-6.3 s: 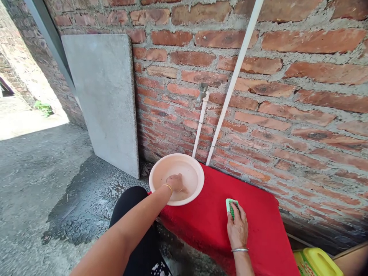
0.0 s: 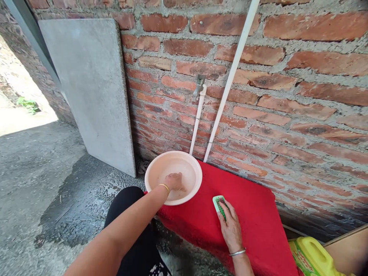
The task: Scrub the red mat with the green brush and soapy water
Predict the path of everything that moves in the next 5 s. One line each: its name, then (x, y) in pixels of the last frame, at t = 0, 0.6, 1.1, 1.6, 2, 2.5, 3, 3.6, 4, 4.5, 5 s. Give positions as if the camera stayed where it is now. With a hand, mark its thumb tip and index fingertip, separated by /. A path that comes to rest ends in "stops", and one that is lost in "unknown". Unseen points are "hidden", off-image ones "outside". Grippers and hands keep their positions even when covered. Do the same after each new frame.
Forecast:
green and white scrub brush: (221, 208) (217, 208) (239, 208) (217, 207) (237, 207) (215, 208) (232, 206) (216, 202) (225, 202) (216, 201) (242, 207)
right hand: (220, 212)/(219, 203) (217, 213)/(213, 204) (237, 209)/(237, 201) (216, 212)/(213, 203) (235, 208)/(235, 200) (216, 213)/(213, 204) (230, 208)/(231, 200) (216, 206)/(213, 197) (224, 206)/(224, 198) (216, 205)/(213, 196) (241, 209)/(242, 201)

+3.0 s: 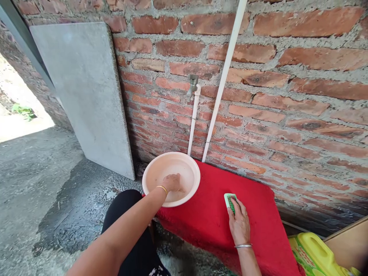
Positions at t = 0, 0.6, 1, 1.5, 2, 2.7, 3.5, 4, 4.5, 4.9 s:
green and white scrub brush: (231, 205) (215, 202) (224, 202) (215, 201) (241, 206) (228, 202) (217, 205) (228, 205) (221, 209) (222, 205)
right hand: (230, 207)/(230, 199) (215, 206)/(212, 197) (223, 206)/(223, 197) (215, 205)/(212, 196) (241, 208)/(241, 200) (227, 205)/(226, 197) (217, 209)/(214, 201) (228, 209)/(228, 200) (221, 215)/(219, 206) (221, 210)/(220, 201)

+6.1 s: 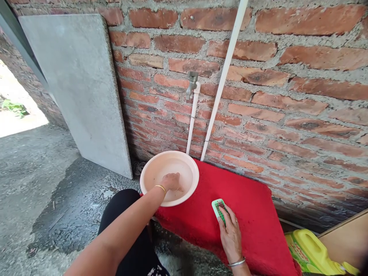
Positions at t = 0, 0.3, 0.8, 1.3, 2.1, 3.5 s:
green and white scrub brush: (220, 212) (220, 209) (248, 214) (211, 204) (212, 207) (259, 220)
right hand: (220, 218)/(218, 208) (219, 215)/(218, 204) (247, 217)/(247, 208) (211, 209)/(208, 200) (214, 213)/(209, 203) (260, 225)/(257, 214)

